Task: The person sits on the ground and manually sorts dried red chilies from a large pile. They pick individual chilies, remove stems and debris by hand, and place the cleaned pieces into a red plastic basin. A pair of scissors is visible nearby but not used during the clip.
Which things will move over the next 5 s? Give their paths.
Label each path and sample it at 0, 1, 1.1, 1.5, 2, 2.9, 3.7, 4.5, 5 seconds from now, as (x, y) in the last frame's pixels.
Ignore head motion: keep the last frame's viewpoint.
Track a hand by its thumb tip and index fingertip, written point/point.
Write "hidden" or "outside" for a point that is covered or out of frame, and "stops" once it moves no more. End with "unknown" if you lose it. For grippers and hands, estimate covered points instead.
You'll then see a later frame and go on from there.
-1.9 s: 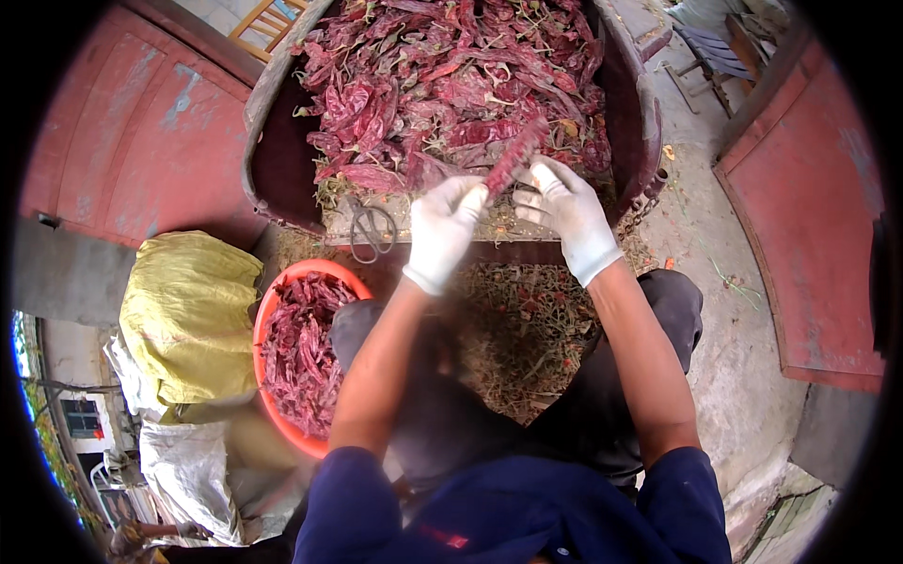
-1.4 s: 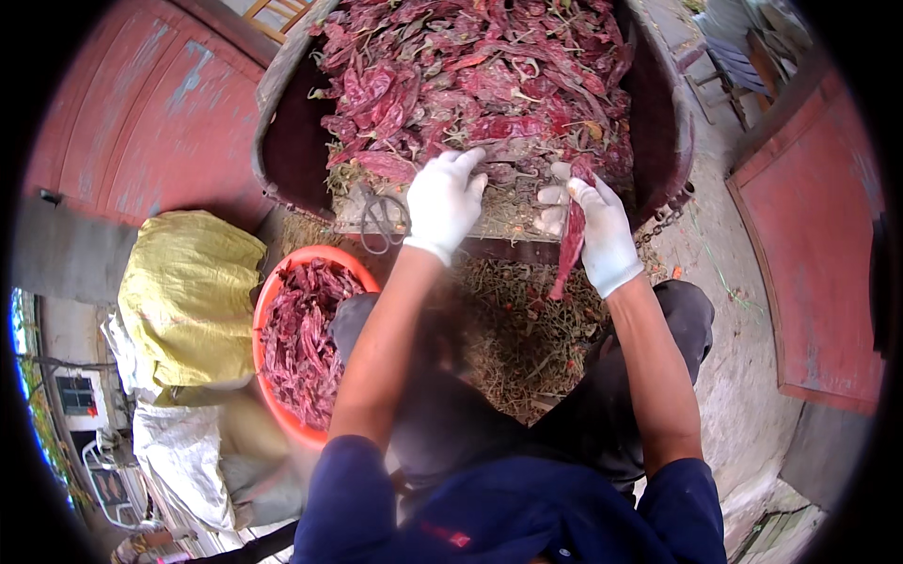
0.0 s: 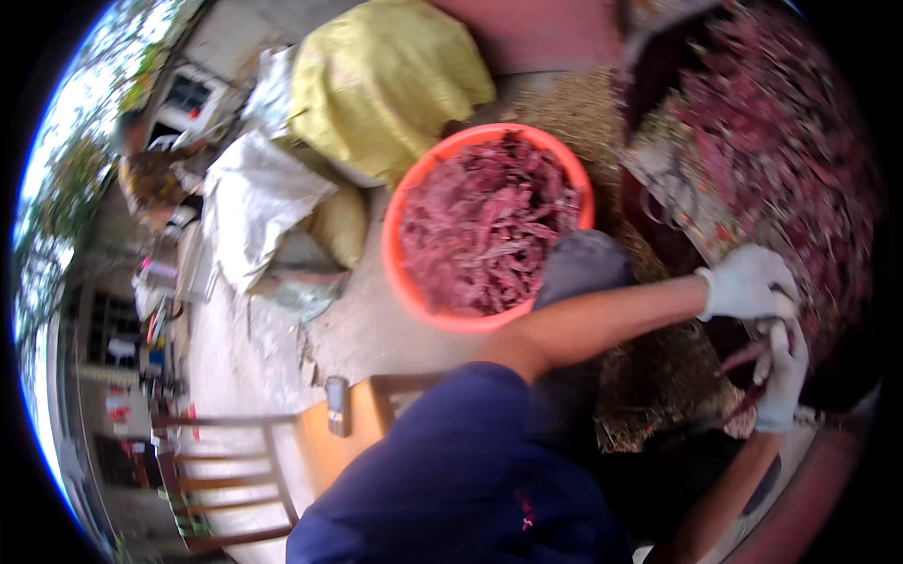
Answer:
bunch of long dried red chilies: (751, 372) (712, 379) (731, 372) (751, 368) (762, 359) hidden (758, 366) (760, 380) (752, 371)
left hand: (784, 316)/(784, 305) (782, 264)/(768, 272) (782, 262)/(769, 252) (780, 248)/(774, 239) (769, 317)/(763, 301) (783, 298)/(783, 284) (783, 319)/(769, 311) (736, 222)/(735, 209) (747, 208)/(741, 200)
right hand: (782, 323)/(776, 313) (705, 353)/(705, 349) (726, 341)/(724, 339) (767, 322)/(758, 324) (790, 315)/(789, 305) (782, 320)/(803, 295) (787, 325)/(787, 317) (793, 331)/(785, 319) (773, 322)/(773, 309)

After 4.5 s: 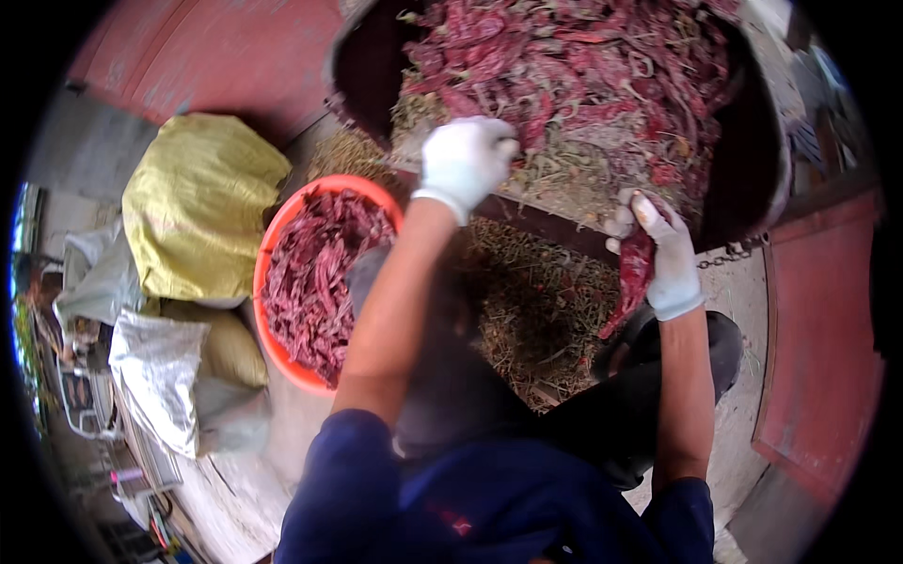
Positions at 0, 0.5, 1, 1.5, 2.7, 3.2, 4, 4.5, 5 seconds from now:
bunch of long dried red chilies: (634, 268) (619, 265) (620, 263) (594, 226) (593, 267) (608, 275) (612, 219) (613, 294) (577, 283)
left hand: (516, 146)/(511, 135) (529, 124)/(520, 121) (536, 128)/(525, 127) (577, 175)/(574, 184) (591, 225)/(579, 245) (540, 157)/(522, 151) (575, 220)/(577, 207) (588, 210)/(589, 203) (559, 239)/(548, 232)
right hand: (639, 201)/(624, 196) (611, 208)/(604, 197) (610, 214)/(606, 195) (585, 218)/(586, 175) (571, 270)/(577, 266) (566, 249)/(582, 231) (597, 216)/(600, 188) (590, 235)/(586, 238) (551, 288)/(559, 274)

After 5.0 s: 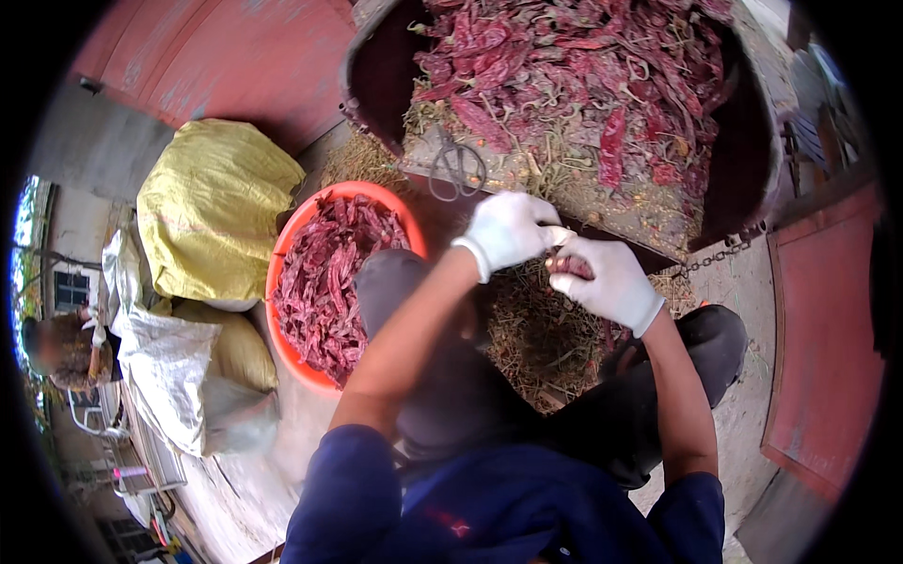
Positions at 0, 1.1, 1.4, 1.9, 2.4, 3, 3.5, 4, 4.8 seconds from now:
bunch of long dried red chilies: (581, 278) (598, 243) (600, 252) (596, 273) (632, 218) hidden hidden hidden hidden
bunch of glossy dried red chilies: (612, 145) (612, 145) (612, 145) (612, 145) (612, 145) (612, 145) (612, 145) (618, 137) (626, 180)
left hand: (563, 235)/(552, 230) (574, 201)/(566, 186) (568, 221)/(574, 196) (569, 176)/(573, 202) (587, 176)/(584, 178) (601, 182)/(600, 178) (586, 162)/(571, 152) (610, 151)/(591, 118) (612, 178)/(613, 158)
right hand: (556, 282)/(564, 269) (573, 207)/(583, 176) (577, 212)/(588, 190) (569, 246)/(571, 232) (648, 126)/(629, 109) (466, 115)/(451, 110) (688, 157)/(675, 145) (670, 166)/(660, 152) (613, 188)/(614, 183)

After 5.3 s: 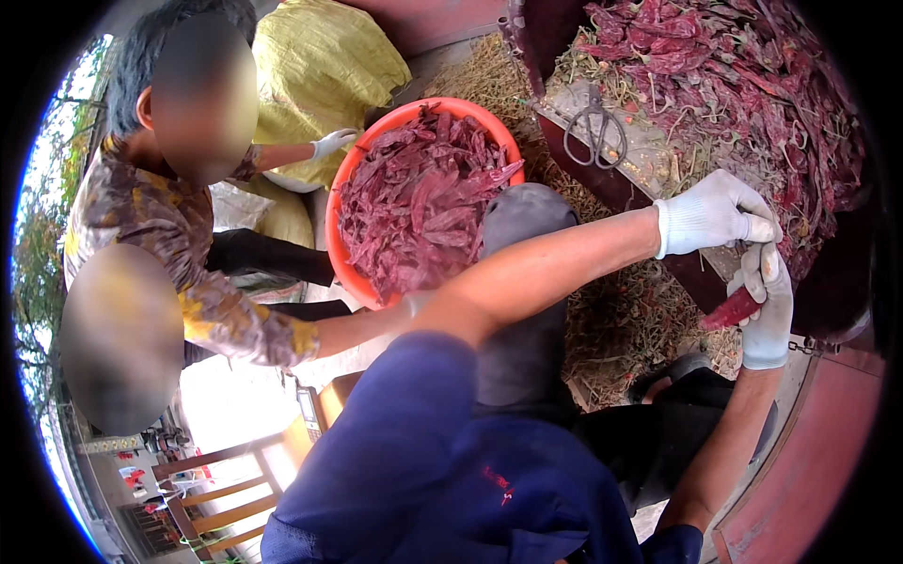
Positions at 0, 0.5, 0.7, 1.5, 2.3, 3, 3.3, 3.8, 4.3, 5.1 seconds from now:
bunch of glossy dried red chilies: (734, 306) (696, 299) (712, 299) (743, 290) (780, 287) (771, 296) (753, 278) (758, 281) (749, 304) (752, 282)
left hand: (769, 240)/(771, 237) (729, 262)/(713, 249) (724, 220)/(722, 203) (720, 143)/(720, 144) (745, 205)/(749, 193) (749, 180)/(740, 165) (751, 218)/(744, 205) (755, 225)/(758, 213) (763, 242)/(763, 238) (725, 148)/(720, 130)
right hand: (773, 253)/(753, 252) (680, 293)/(683, 292) (697, 283)/(708, 292) (749, 246)/(736, 232) (800, 264)/(800, 243) (790, 248)/(783, 234) (767, 231)/(766, 216) (759, 237)/(762, 231) (740, 256)/(731, 264) (757, 245)/(750, 236)

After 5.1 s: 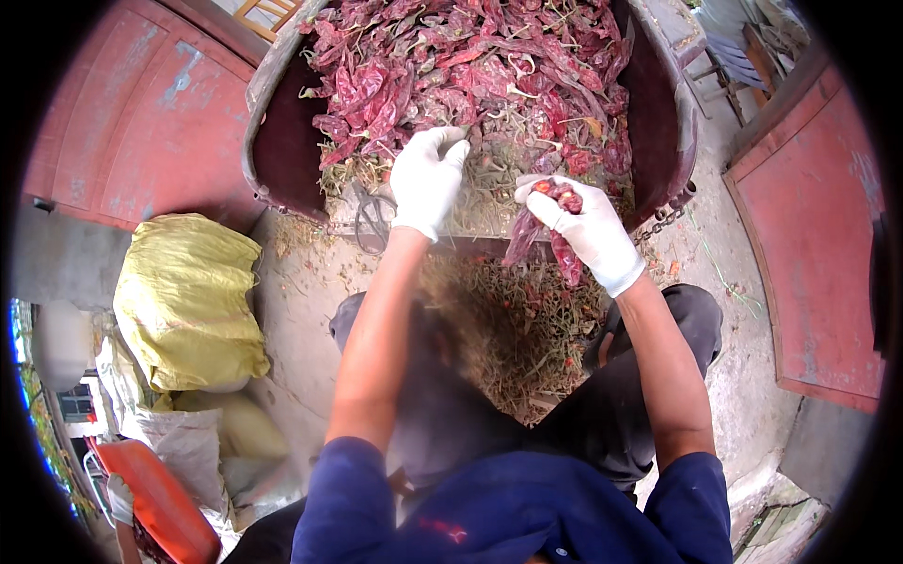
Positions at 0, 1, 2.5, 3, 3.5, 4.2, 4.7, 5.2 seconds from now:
bunch of glossy dried red chilies: (550, 230) (530, 197) (547, 275) (544, 290) (553, 259) (531, 230) (538, 219) (552, 238)
left hand: (464, 145)/(454, 134) (498, 191)/(496, 184) (507, 191)/(512, 200) (535, 168)/(526, 153) (484, 136)/(475, 136) (469, 161)/(467, 161) (485, 181)/(480, 177) (522, 241)/(521, 233)
right hand: (530, 198)/(526, 194) (506, 201)/(509, 163) (508, 262)/(506, 257) (502, 290)/(509, 283) (516, 225)/(518, 225) (500, 199)/(511, 164) (524, 168)/(518, 167) (525, 202)/(527, 186)

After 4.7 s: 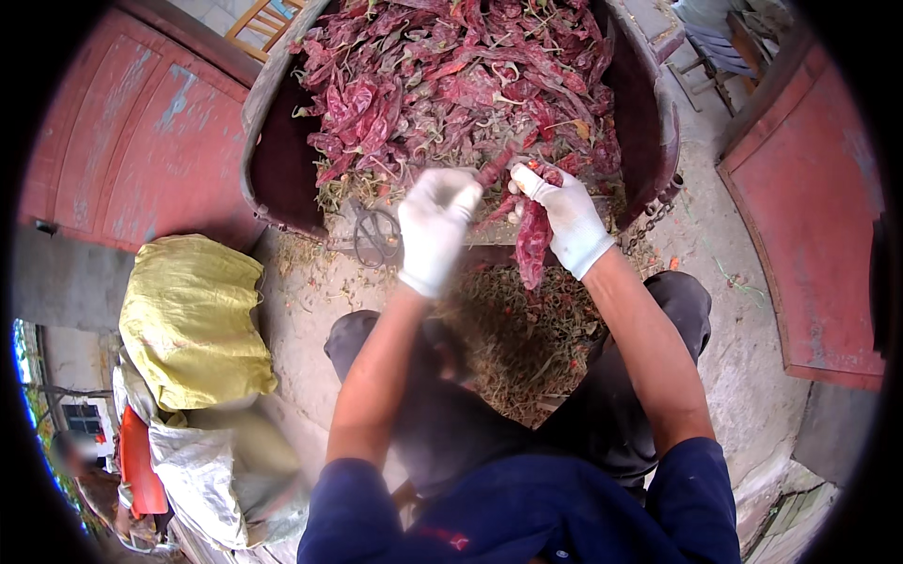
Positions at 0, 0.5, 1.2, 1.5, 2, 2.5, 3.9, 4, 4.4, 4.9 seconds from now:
bunch of glossy dried red chilies: (532, 223) (546, 241) (535, 266) (527, 291) (546, 267) (544, 245) (559, 247) (553, 249) (531, 220) (545, 254)
small bright red chili piece: hidden hidden hidden hidden hidden hidden (467, 167) (477, 170) (512, 204) hidden
left hand: (477, 188)/(472, 185) (517, 245)/(515, 237) (483, 213)/(492, 238) (459, 168)/(466, 193) (505, 182)/(501, 173) (499, 202)/(498, 187) (446, 155)/(454, 151) (457, 160)/(460, 155) (504, 198)/(499, 192) (508, 192)/(510, 208)
right hand: (515, 174)/(509, 172) (517, 207)/(519, 191) (508, 250)/(504, 246) (493, 295)/(490, 280) (510, 255)/(510, 239) (511, 220)/(516, 201) (531, 214)/(535, 204) (527, 219)/(530, 204) (507, 218)/(516, 190) (521, 223)/(518, 219)

